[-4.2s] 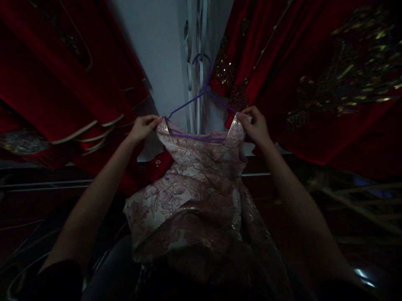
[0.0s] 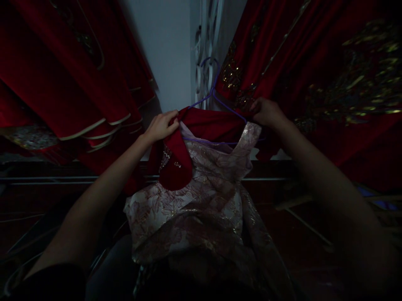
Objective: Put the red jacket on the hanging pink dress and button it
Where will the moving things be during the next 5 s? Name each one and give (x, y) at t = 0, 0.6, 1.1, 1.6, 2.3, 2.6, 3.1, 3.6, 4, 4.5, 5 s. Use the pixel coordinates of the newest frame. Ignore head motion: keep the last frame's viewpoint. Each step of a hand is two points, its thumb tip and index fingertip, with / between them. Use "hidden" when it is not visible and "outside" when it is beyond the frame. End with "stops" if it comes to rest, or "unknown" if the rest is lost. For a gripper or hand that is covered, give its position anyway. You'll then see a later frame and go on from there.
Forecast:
small red jacket: (182, 138) (191, 142) (194, 145) (211, 136) (211, 137) (211, 136) (212, 136) (212, 136) (211, 136) (210, 139) (205, 140)
left hand: (177, 123)/(178, 124) (180, 125)/(181, 124) (191, 135)/(191, 130) (202, 147)/(202, 139) (202, 149)/(202, 146) (205, 149)/(204, 146) (206, 149)/(205, 149) (210, 149)/(210, 146) (209, 146)/(208, 144) (203, 157)/(202, 156) (185, 156)/(184, 150)
right hand: (253, 119)/(251, 111) (262, 133)/(257, 129) (224, 127)/(225, 126) (204, 148)/(209, 139) (210, 145)/(206, 141) (209, 146)/(207, 138) (210, 147)/(208, 138) (211, 164)/(214, 142) (231, 162)/(230, 152) (198, 157)/(200, 154) (197, 160)/(190, 150)

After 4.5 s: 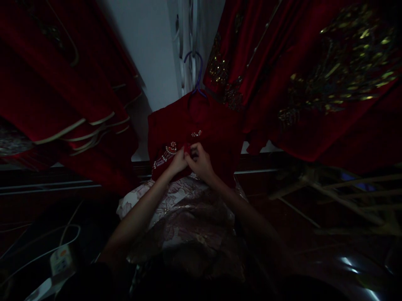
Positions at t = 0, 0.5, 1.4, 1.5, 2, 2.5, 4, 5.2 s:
left hand: (193, 153)/(193, 152) (175, 153)/(174, 147) (176, 151)/(174, 146) (175, 150)/(174, 146) (176, 150)/(175, 147) (178, 166)/(178, 159) (179, 169)/(178, 166) (180, 167)/(180, 163)
right hand: (187, 153)/(189, 149) (187, 156)/(180, 147) (183, 150)/(181, 146) (183, 149)/(181, 146) (181, 147)/(179, 145) (191, 158)/(187, 155) (184, 166)/(182, 164) (185, 167)/(183, 164)

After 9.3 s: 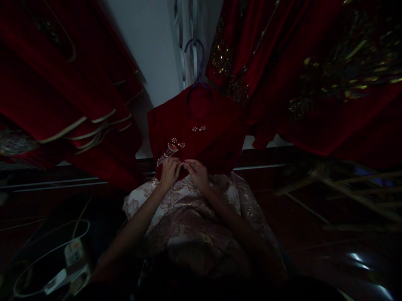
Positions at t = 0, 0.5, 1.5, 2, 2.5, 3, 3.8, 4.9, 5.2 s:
left hand: (181, 165)/(182, 164) (182, 168)/(185, 164) (183, 169)/(183, 164) (182, 168)/(183, 165) (185, 171)/(182, 164) (184, 170)/(183, 167) (184, 171)/(183, 169) (180, 145)/(178, 146) (186, 142)/(189, 142)
right hand: (186, 164)/(185, 161) (188, 163)/(187, 161) (188, 166)/(186, 163) (186, 165)/(186, 163) (197, 164)/(198, 163) (190, 168)/(190, 164) (188, 168)/(188, 165) (195, 168)/(192, 168) (195, 168)/(192, 168)

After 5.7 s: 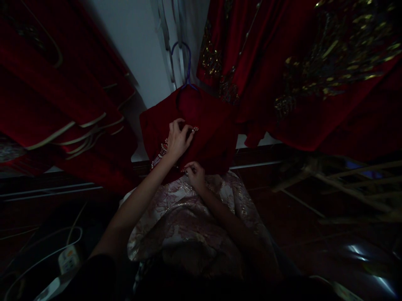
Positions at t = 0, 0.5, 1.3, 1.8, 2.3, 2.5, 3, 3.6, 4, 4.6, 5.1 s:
pink brocade dress: (188, 211) (188, 211) (188, 211) (188, 211) (187, 198) (189, 197) (191, 196) (191, 197) (191, 199) (188, 202) (188, 203)
small red jacket: (190, 134) (189, 132) (183, 116) (180, 116) (139, 174) (141, 165) stops
purple clothes hanger: (188, 83) (188, 83) (188, 83) (188, 83) (188, 83) (188, 83) (188, 83) (188, 83) (186, 87) stops
left hand: (194, 133)/(191, 128) (192, 131)/(191, 133) (146, 128)/(138, 113) (138, 123)/(142, 123) (165, 173)/(160, 174) (165, 140)/(162, 144) (159, 115)/(159, 116) (172, 138)/(171, 141) (200, 137)/(200, 135) (197, 144)/(196, 143) (203, 145)/(203, 143)
right hand: (188, 168)/(185, 168) (193, 166)/(189, 166) (211, 117)/(217, 109) (227, 110)/(228, 109) (234, 114)/(233, 110) (233, 107)/(231, 106) (234, 102)/(233, 103) (228, 130)/(227, 130) (222, 124)/(221, 125) (252, 116)/(250, 116) (237, 105)/(235, 105)

